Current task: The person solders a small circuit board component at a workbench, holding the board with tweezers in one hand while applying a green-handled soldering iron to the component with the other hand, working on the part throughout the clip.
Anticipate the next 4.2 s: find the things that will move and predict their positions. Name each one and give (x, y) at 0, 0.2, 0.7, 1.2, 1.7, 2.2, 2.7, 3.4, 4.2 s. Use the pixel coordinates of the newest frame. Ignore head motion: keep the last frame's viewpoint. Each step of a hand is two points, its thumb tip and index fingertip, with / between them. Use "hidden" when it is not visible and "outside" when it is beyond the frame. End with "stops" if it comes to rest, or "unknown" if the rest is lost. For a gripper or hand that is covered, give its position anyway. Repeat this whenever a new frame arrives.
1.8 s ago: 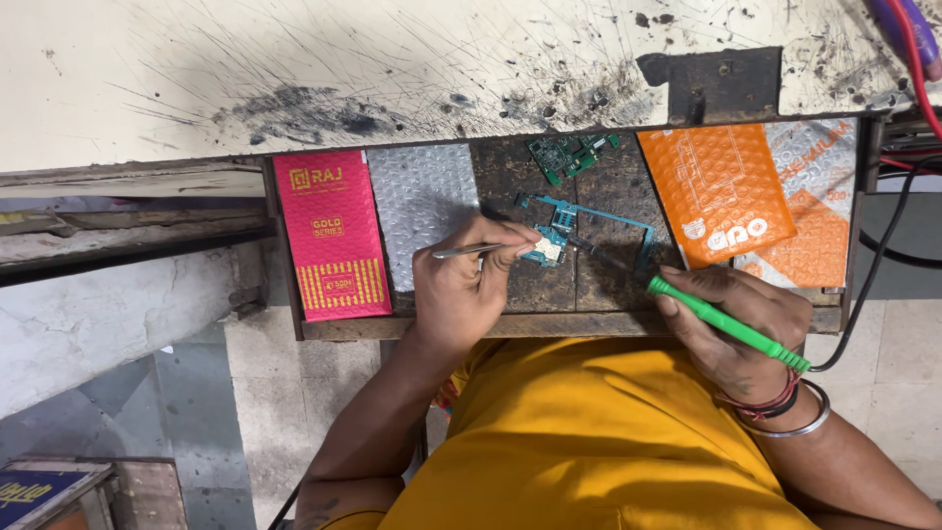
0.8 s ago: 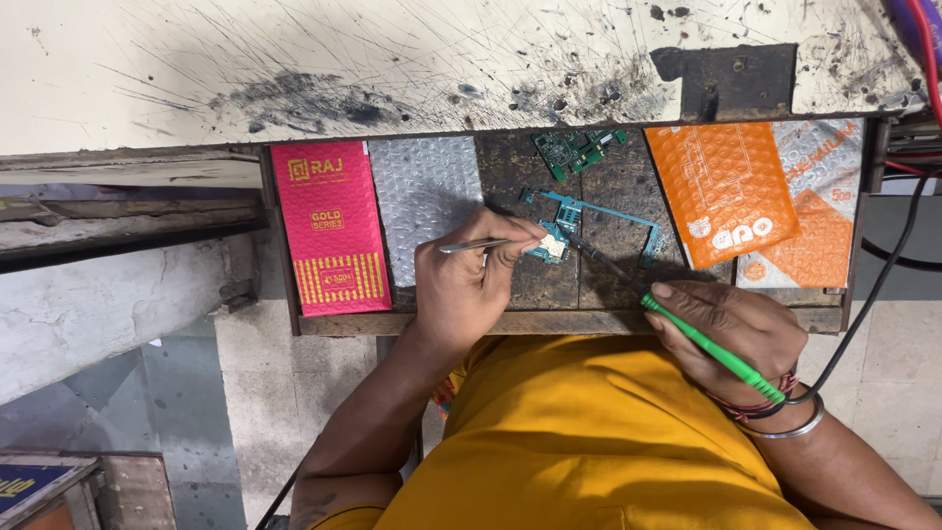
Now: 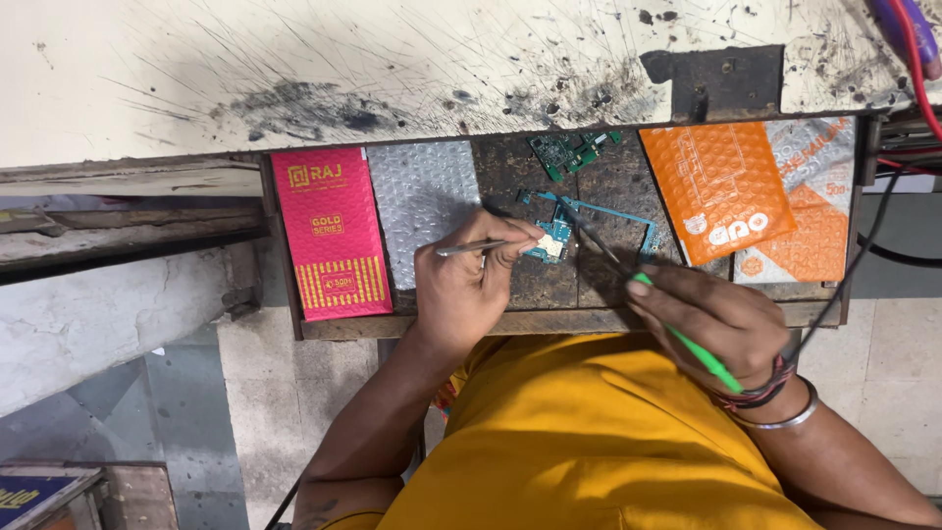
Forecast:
green-handled soldering iron: (661, 305) (653, 245) (695, 72) (703, 7) (693, 4) outside outside outside outside
metal tweezers: (487, 244) (467, 181) (460, 25) outside outside outside stops
left hand: (528, 239)/(520, 242) (504, 165)/(494, 172) (505, 6)/(495, 16) outside outside outside outside outside outside
right hand: (642, 306)/(635, 291) (635, 239)/(641, 219) (673, 60)/(685, 49) outside outside outside outside outside outside

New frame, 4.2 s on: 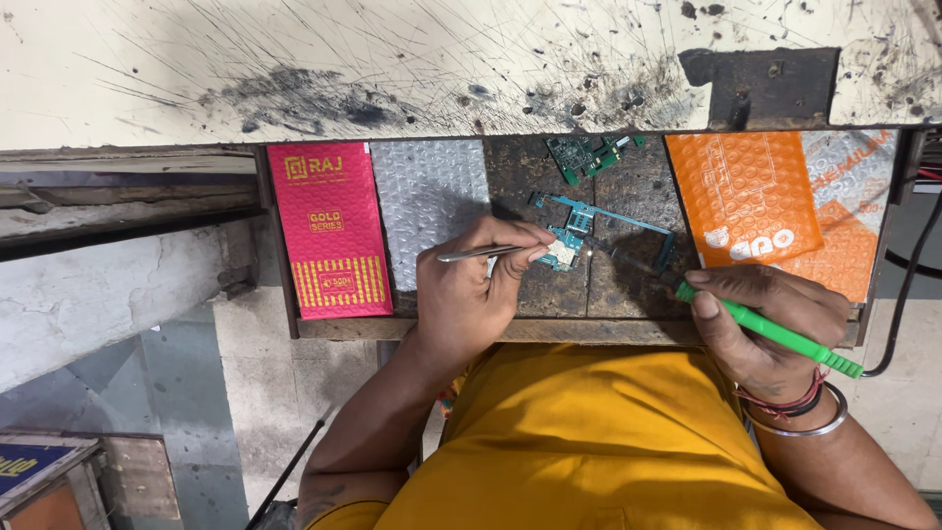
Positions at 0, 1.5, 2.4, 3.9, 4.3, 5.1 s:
green-handled soldering iron: (717, 306) (716, 308) (717, 311) (695, 358) (706, 350) (696, 344)
right hand: (704, 286)/(708, 282) (702, 290)/(706, 281) (702, 291)/(706, 278) (664, 345)/(667, 331) (679, 329)/(686, 311) (669, 325)/(675, 308)

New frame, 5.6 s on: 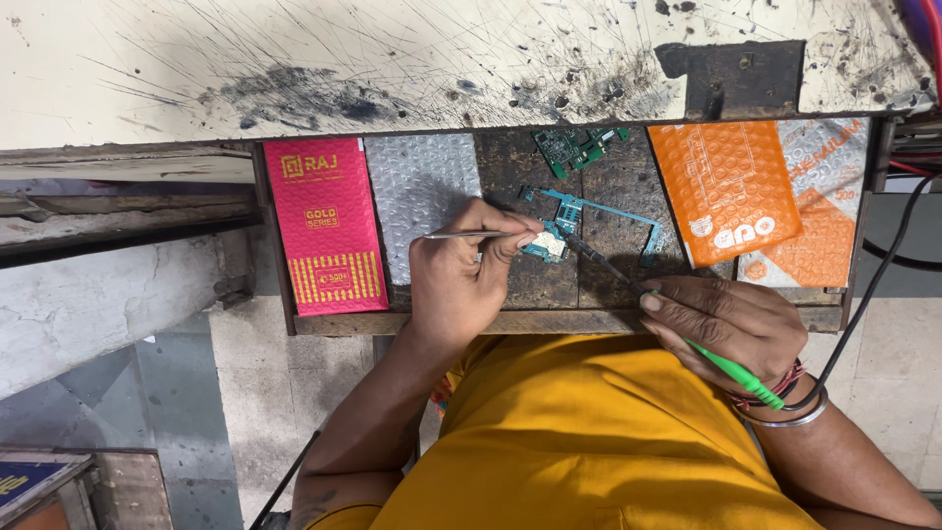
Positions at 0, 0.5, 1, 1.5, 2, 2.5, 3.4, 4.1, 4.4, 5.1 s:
green-handled soldering iron: (673, 327) (673, 328) (685, 313) (681, 312) (667, 306) (684, 310) stops
right hand: (646, 313)/(647, 295) (643, 314)/(640, 294) (664, 292)/(666, 275) (659, 294)/(662, 278) (651, 297)/(655, 277) (661, 292)/(663, 277) (664, 291)/(666, 274) (669, 285)/(670, 270) (671, 283)/(674, 270) (668, 286)/(670, 276)

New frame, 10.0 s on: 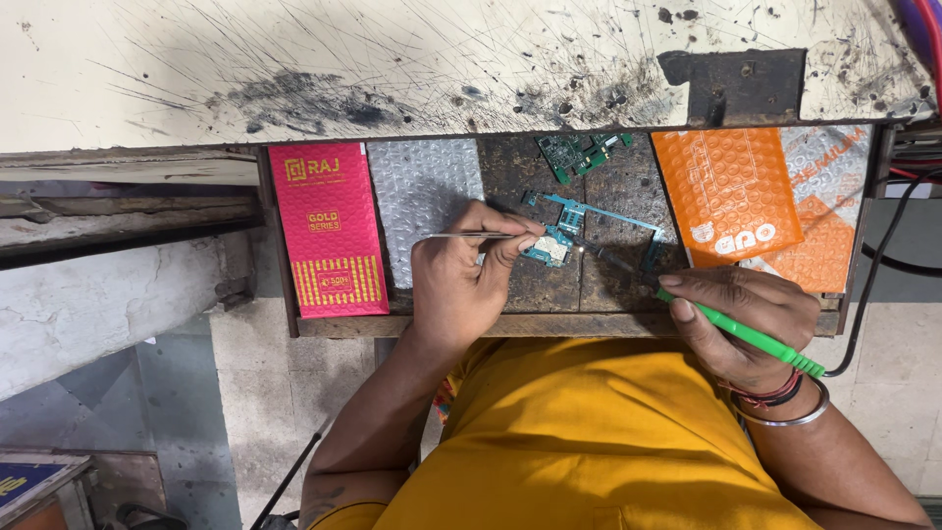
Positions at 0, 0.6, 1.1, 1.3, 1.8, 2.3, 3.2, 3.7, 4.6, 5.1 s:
green-handled soldering iron: (696, 309) (696, 307) (693, 308) (697, 306) (698, 308) (698, 311) (699, 312) (699, 313) (790, 341) outside
metal tweezers: (481, 233) (480, 234) (479, 233) (480, 234) (481, 236) (479, 237) (482, 240) (482, 240) (487, 268) (483, 318)
right hand: (676, 294)/(677, 280) (676, 292)/(678, 278) (675, 291)/(677, 281) (677, 290)/(677, 277) (678, 292)/(678, 279) (679, 293)/(680, 280) (680, 293)/(681, 280) (681, 296)/(681, 282) (794, 343)/(778, 311) outside

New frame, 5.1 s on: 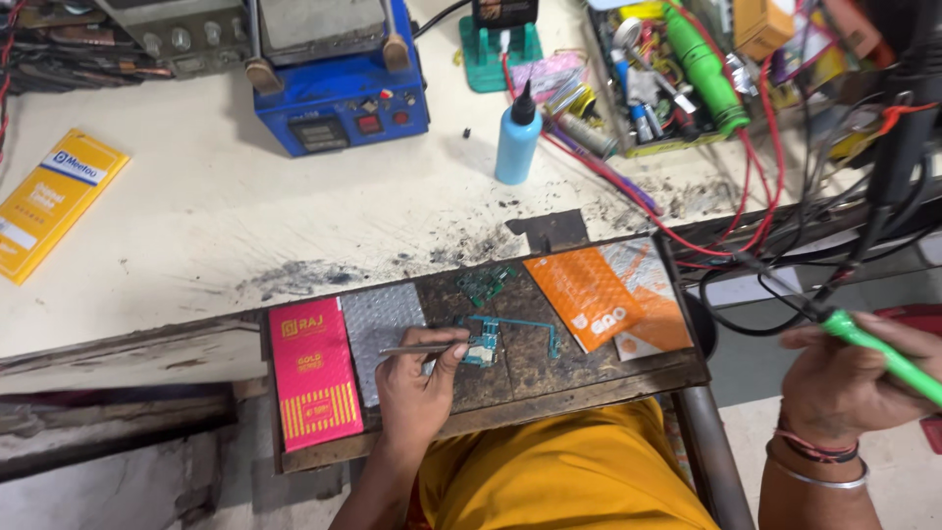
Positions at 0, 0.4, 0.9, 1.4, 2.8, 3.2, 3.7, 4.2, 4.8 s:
green-handled soldering iron: (839, 322) outside (838, 358) (636, 353) (581, 320) stops
metal tweezers: (421, 349) (419, 354) (420, 354) (438, 348) (436, 322) stops
left hand: (463, 342)/(452, 339) (461, 347)/(449, 344) (464, 348)/(453, 344) (472, 343)/(459, 340) (467, 312)/(456, 314) stops
right hand: (872, 359)/(864, 325) outside (858, 383)/(837, 334) (627, 355)/(632, 336) (565, 311)/(571, 310) stops

